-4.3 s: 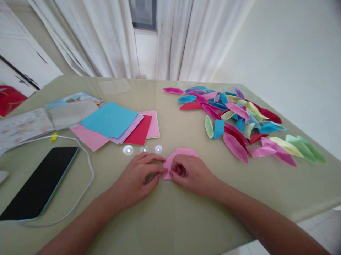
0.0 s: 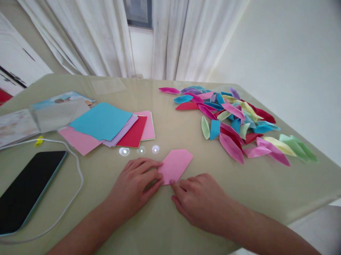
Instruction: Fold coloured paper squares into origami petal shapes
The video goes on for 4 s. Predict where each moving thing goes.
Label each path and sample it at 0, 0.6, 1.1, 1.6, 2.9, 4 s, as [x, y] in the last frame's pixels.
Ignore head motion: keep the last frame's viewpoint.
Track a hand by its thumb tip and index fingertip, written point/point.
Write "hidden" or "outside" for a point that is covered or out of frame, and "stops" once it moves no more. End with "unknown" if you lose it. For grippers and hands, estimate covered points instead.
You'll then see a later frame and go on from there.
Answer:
folded pink origami paper: [175, 166] [158, 172] [154, 164] [153, 165] [154, 166] [155, 167]
left hand: [161, 179]/[163, 178] [143, 169]/[151, 165] [158, 180]/[160, 181] [157, 176]/[156, 181] [153, 175]/[160, 179] [142, 159]/[144, 154]
right hand: [177, 194]/[176, 191] [171, 182]/[166, 175] [168, 186]/[164, 175] [172, 186]/[168, 183] [168, 193]/[174, 188] [168, 178]/[172, 167]

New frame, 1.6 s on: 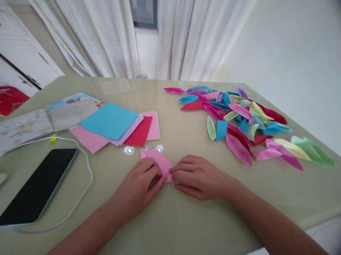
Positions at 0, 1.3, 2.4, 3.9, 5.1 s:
folded pink origami paper: [158, 164] [159, 166] [160, 167] [172, 157] [172, 171]
left hand: [162, 176]/[161, 180] [158, 175]/[165, 178] [147, 158]/[150, 154] [153, 163]/[154, 153] [155, 181]/[165, 176]
right hand: [177, 186]/[173, 184] [173, 194]/[179, 188] [173, 179]/[177, 167] [185, 157]/[181, 157] [186, 165]/[180, 165]

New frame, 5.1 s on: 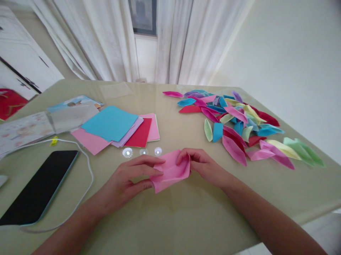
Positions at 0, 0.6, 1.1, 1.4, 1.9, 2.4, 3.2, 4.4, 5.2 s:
folded pink origami paper: [171, 171] [174, 175] [171, 176] [168, 172] [167, 167] [172, 175] [170, 179] [170, 182] [172, 184]
left hand: [155, 181]/[164, 176] [152, 174]/[162, 177] [156, 171]/[162, 169] [155, 165]/[151, 162] [151, 161]/[152, 152] [151, 167]/[161, 167] [160, 180]/[166, 164] [162, 180]/[168, 170] [162, 176]/[164, 170]
right hand: [184, 165]/[178, 165] [180, 166]/[181, 171] [180, 170]/[179, 172] [180, 168]/[179, 172] [180, 171]/[177, 169] [175, 197]/[165, 169] [177, 200]/[165, 170] [175, 201]/[165, 176] [175, 198]/[163, 168]

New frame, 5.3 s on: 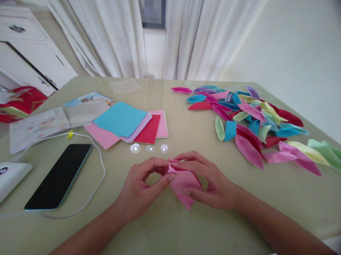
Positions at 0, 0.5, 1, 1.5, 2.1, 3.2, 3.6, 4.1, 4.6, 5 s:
folded pink origami paper: [184, 184] [181, 186] [188, 197] [185, 200] [185, 197] [183, 207] [180, 163] [178, 178] [187, 184] [188, 185]
left hand: [172, 174]/[174, 166] [171, 173]/[174, 168] [177, 181]/[181, 177] [177, 178]/[178, 177] [176, 173]/[176, 171] [179, 178]/[179, 190] [175, 171]/[172, 162] [166, 164]/[166, 160] [170, 170]/[172, 157] [174, 179]/[175, 158]
right hand: [185, 192]/[173, 166] [184, 187]/[177, 170] [185, 182]/[181, 183] [182, 181]/[180, 183] [182, 175]/[181, 164] [182, 170]/[180, 174] [195, 147]/[195, 152] [183, 169]/[181, 164] [185, 166]/[180, 172] [184, 166]/[179, 173]

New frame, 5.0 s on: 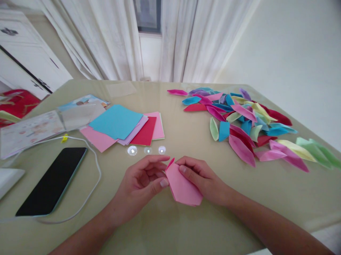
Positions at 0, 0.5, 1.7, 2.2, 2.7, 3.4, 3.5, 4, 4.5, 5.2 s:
folded pink origami paper: [183, 185] [185, 187] [177, 176] [182, 178] [185, 196] [192, 209] [193, 210] [194, 212] [191, 203] [182, 200]
left hand: [169, 179]/[169, 159] [169, 181]/[172, 162] [167, 177]/[170, 163] [164, 173]/[166, 172] [168, 179]/[169, 172] [176, 191]/[178, 189] [176, 190]/[178, 189] [177, 190]/[178, 189] [176, 188]/[171, 182] [171, 179]/[172, 176]
right hand: [179, 166]/[174, 174] [176, 168]/[171, 177] [181, 184]/[170, 162] [182, 174]/[175, 174] [182, 172]/[179, 173] [181, 176]/[181, 178] [181, 177]/[181, 178] [180, 182]/[183, 183] [180, 179]/[177, 178] [180, 169]/[176, 174]

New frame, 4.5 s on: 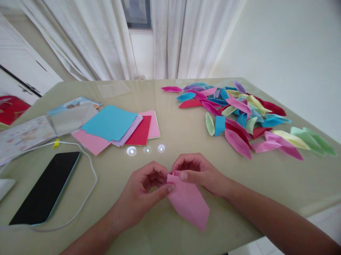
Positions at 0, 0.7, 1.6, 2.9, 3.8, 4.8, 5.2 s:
folded pink origami paper: [188, 200] [179, 197] [179, 212] [178, 195] [181, 200] [187, 208] [186, 205]
left hand: [174, 186]/[168, 181] [167, 177]/[168, 174] [169, 181]/[170, 182] [169, 181]/[167, 176] [171, 177]/[173, 179] [171, 178]/[176, 182] [170, 179]/[173, 181]
right hand: [176, 177]/[174, 175] [176, 167]/[173, 172] [174, 178]/[175, 182] [178, 172]/[176, 171] [174, 174]/[171, 170] [172, 186]/[174, 178] [171, 181]/[173, 179]

